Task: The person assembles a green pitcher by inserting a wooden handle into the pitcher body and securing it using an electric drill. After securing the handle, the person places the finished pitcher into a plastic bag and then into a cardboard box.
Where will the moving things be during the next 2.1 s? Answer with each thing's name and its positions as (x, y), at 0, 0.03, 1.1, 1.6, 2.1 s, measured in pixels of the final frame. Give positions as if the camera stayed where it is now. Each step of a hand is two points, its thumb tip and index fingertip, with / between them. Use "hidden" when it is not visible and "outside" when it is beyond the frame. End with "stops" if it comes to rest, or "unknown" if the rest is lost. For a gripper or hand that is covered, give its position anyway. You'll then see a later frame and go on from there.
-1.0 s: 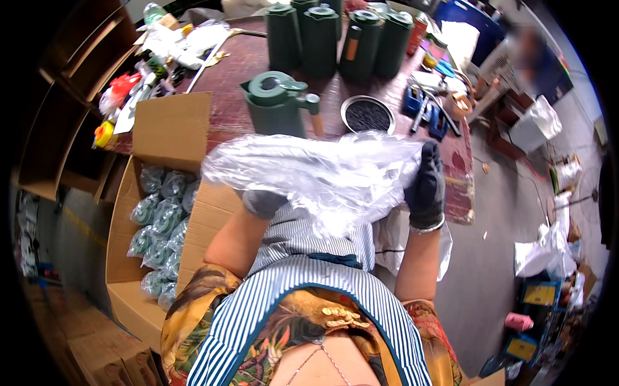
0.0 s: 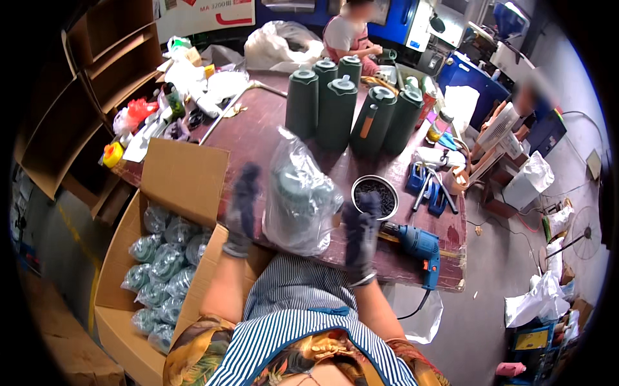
green pitcher with wooden handle: (298, 203) (302, 203) (102, 288) (133, 310) (127, 302)
clear plastic bag: (298, 196) (298, 197) (103, 289) (131, 309) (124, 301)
left hand: (250, 188)/(258, 176) (257, 190)/(270, 183) (90, 298)/(83, 289) (147, 294)/(144, 292) outside
right hand: (359, 220)/(367, 200) (355, 221)/(361, 201) (328, 231)/(327, 216) (311, 244)/(310, 230) (255, 265)/(248, 257)

